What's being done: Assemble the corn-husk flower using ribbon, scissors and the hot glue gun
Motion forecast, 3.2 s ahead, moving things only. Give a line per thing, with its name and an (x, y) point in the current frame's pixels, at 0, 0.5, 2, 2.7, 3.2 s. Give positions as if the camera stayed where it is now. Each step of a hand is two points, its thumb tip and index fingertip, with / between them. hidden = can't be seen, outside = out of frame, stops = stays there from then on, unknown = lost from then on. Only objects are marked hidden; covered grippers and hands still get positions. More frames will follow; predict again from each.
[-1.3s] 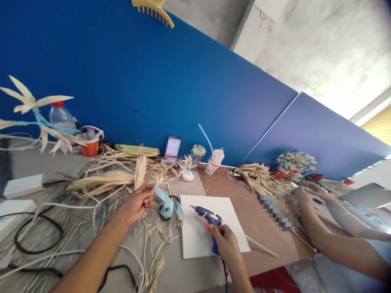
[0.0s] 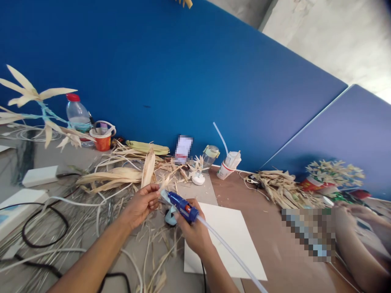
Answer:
blue hot glue gun: (183, 208) (180, 208) (175, 212) (177, 212) (181, 210)

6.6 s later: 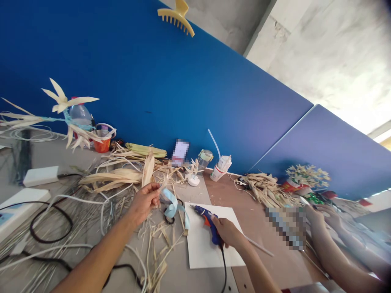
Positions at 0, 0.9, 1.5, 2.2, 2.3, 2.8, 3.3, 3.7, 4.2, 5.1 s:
light blue ribbon: (172, 204) (169, 210) (167, 211) (173, 211) (173, 211) (170, 214) (170, 214) (168, 211) (170, 211) (171, 210)
small corn-husk flower on a thin stem: (165, 181) (169, 187) (169, 189) (178, 187) (178, 187) (172, 189) (169, 191) (167, 188) (169, 189) (170, 186)
left hand: (163, 191)/(160, 187) (167, 193)/(164, 191) (163, 195)/(171, 194) (173, 203)/(178, 195) (174, 200)/(177, 194) (164, 188)/(167, 194) (171, 195)/(168, 197) (168, 194)/(165, 195) (166, 193)/(168, 190) (169, 196)/(171, 193)
right hand: (212, 216)/(214, 230) (168, 196)/(166, 199) (168, 196)/(167, 202) (177, 194)/(177, 199) (178, 194)/(177, 199) (170, 197)/(171, 201) (169, 198)/(168, 205) (167, 197)/(162, 200) (169, 195)/(169, 199) (170, 194)/(169, 199)

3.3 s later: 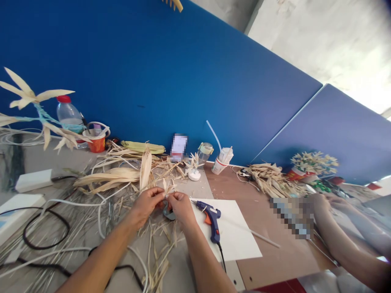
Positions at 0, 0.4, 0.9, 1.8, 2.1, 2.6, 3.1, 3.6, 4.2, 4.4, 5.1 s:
light blue ribbon: (170, 212) (167, 209) (169, 209) (170, 208) (169, 208) (168, 206) (167, 194) (187, 207) (189, 188) (198, 189) (148, 231)
small corn-husk flower on a thin stem: (167, 188) (165, 186) (167, 187) (168, 184) (163, 182) (162, 182) (159, 178) (155, 177) (151, 176) (145, 174) (159, 180)
left hand: (169, 193)/(167, 195) (166, 192)/(164, 192) (164, 191)/(165, 188) (167, 194)/(170, 191) (164, 192)/(163, 190) (162, 191)/(162, 189) (159, 187)/(160, 184) (156, 186)/(153, 183) (154, 186)/(149, 184) (149, 182)/(145, 179) (161, 189)/(159, 185)
right hand: (167, 195)/(167, 203) (165, 195)/(160, 198) (167, 193)/(167, 197) (168, 192)/(167, 196) (166, 193)/(163, 198) (166, 192)/(165, 197) (172, 192)/(170, 190) (208, 234)/(203, 215) (226, 195)/(222, 189) (249, 188)/(247, 188) (217, 214)/(215, 217)

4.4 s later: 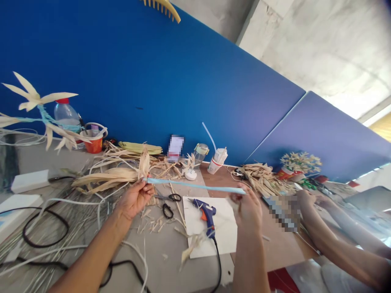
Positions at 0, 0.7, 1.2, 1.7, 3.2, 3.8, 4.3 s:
blue hot glue gun: (206, 212) (206, 212) (207, 211) (212, 209) (186, 191) stops
light blue ribbon: (195, 186) (148, 227) (148, 227) (149, 226) (152, 222) stops
small corn-husk flower on a thin stem: (144, 173) (158, 179) stops
left hand: (148, 181)/(144, 179) (160, 188)/(158, 184) stops
right hand: (242, 185)/(240, 185) (212, 210)/(211, 214) (209, 219)/(212, 228) (218, 212)/(219, 217) (181, 201)/(179, 186) stops

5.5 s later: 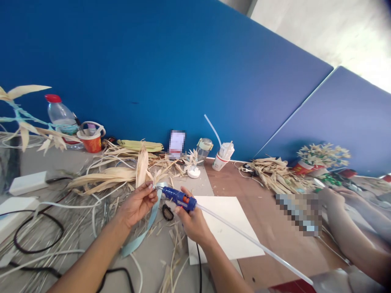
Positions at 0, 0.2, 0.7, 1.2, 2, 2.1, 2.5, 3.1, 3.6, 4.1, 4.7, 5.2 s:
blue hot glue gun: (179, 199) (178, 200) (195, 194) (211, 211) stops
light blue ribbon: (148, 225) (149, 225) (149, 223) (147, 223) (148, 224) (148, 222) (150, 222) (149, 224) (151, 224) (151, 223) (151, 222) (155, 215)
small corn-husk flower on a thin stem: (154, 178) (154, 178) (155, 177) (154, 176) (160, 176) (161, 176) (161, 177) (164, 181) (163, 183) (158, 184) (162, 184) (174, 179)
left hand: (155, 187)/(152, 184) (156, 188)/(153, 185) (155, 187)/(152, 180) (154, 187)/(151, 179) (157, 188)/(156, 180) (157, 189)/(157, 181) (159, 189)/(157, 181) (162, 190)/(160, 183) (163, 191)/(161, 179) (160, 190)/(158, 183) (155, 184)/(156, 178) (160, 186)/(158, 192)
right hand: (175, 207)/(181, 187) (174, 207)/(180, 188) (200, 195)/(188, 201) (215, 210)/(208, 215) (184, 193)/(179, 189) (170, 187)/(166, 181) (162, 187)/(163, 189) (164, 192)/(162, 194) (164, 192)/(162, 193) (160, 196)/(159, 196) (164, 194)/(163, 196) (174, 189)/(176, 190)

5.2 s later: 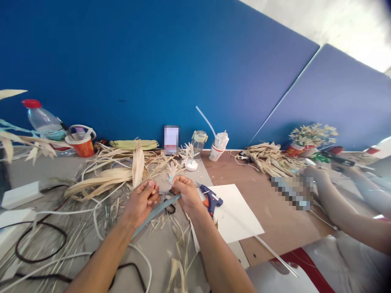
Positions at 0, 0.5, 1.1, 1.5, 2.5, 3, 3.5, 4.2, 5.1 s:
light blue ribbon: (156, 211) (156, 212) (158, 210) (160, 211) (156, 219) (170, 209) (169, 214) (161, 227) (170, 220)
small corn-husk flower on a thin stem: (172, 174) (170, 173) (166, 176) (162, 179) (156, 183) (164, 180) (163, 181) (157, 183) (159, 182)
left hand: (158, 182)/(157, 189) (155, 183)/(153, 181) (158, 183)/(164, 182) (163, 188)/(163, 185) (161, 191)/(160, 189) (161, 190)/(167, 183) (164, 193)/(165, 190) stops
right hand: (173, 184)/(174, 184) (171, 185)/(172, 186) (166, 189)/(168, 190) (162, 191)/(166, 193) (161, 194)/(160, 196) (165, 192)/(167, 192) (162, 195)/(164, 194) (160, 196)/(158, 197) (159, 195)/(164, 199)

